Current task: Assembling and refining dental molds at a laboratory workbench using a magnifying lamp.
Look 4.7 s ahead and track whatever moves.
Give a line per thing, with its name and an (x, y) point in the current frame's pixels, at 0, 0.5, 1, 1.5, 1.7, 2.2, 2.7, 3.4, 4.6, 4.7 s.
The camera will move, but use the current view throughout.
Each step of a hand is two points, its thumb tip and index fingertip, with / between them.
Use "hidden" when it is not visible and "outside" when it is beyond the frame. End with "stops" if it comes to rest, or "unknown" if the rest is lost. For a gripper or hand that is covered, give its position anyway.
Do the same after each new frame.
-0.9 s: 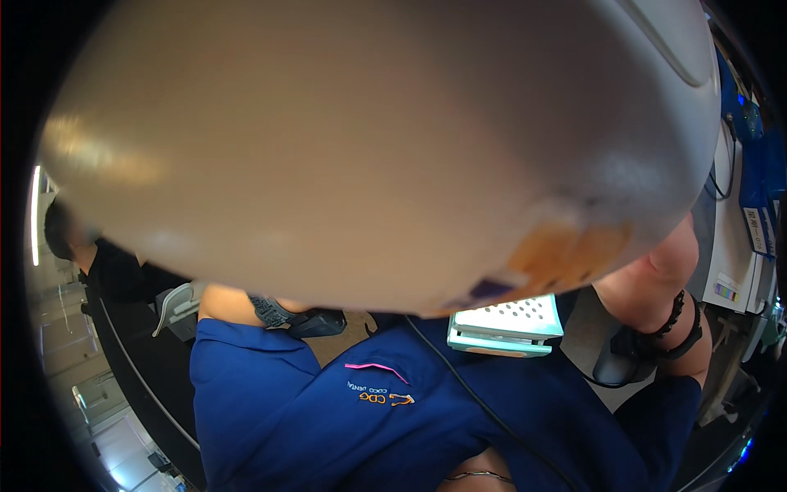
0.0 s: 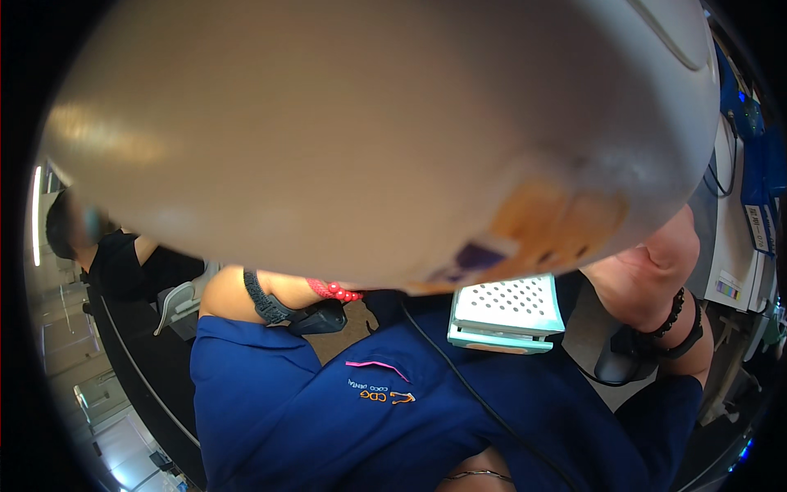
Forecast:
small white dental die: hidden hidden hidden hidden hidden hidden hidden (445, 149) (549, 136) (549, 136)
left hand: (467, 237)/(488, 217) (469, 251)/(489, 222) (478, 248)/(501, 217) (460, 171)/(489, 150) (505, 233)/(538, 207) (478, 187)/(485, 158) (450, 145)/(455, 134) (427, 155)/(432, 130) (369, 373)/(380, 377) (365, 361)/(376, 367)
right hand: (554, 236)/(570, 203) (545, 237)/(567, 207) (543, 271)/(543, 231) (649, 102)/(640, 119) (639, 105)/(626, 119) (616, 160)/(617, 155) (553, 221)/(565, 177) (635, 133)/(633, 132) outside outside

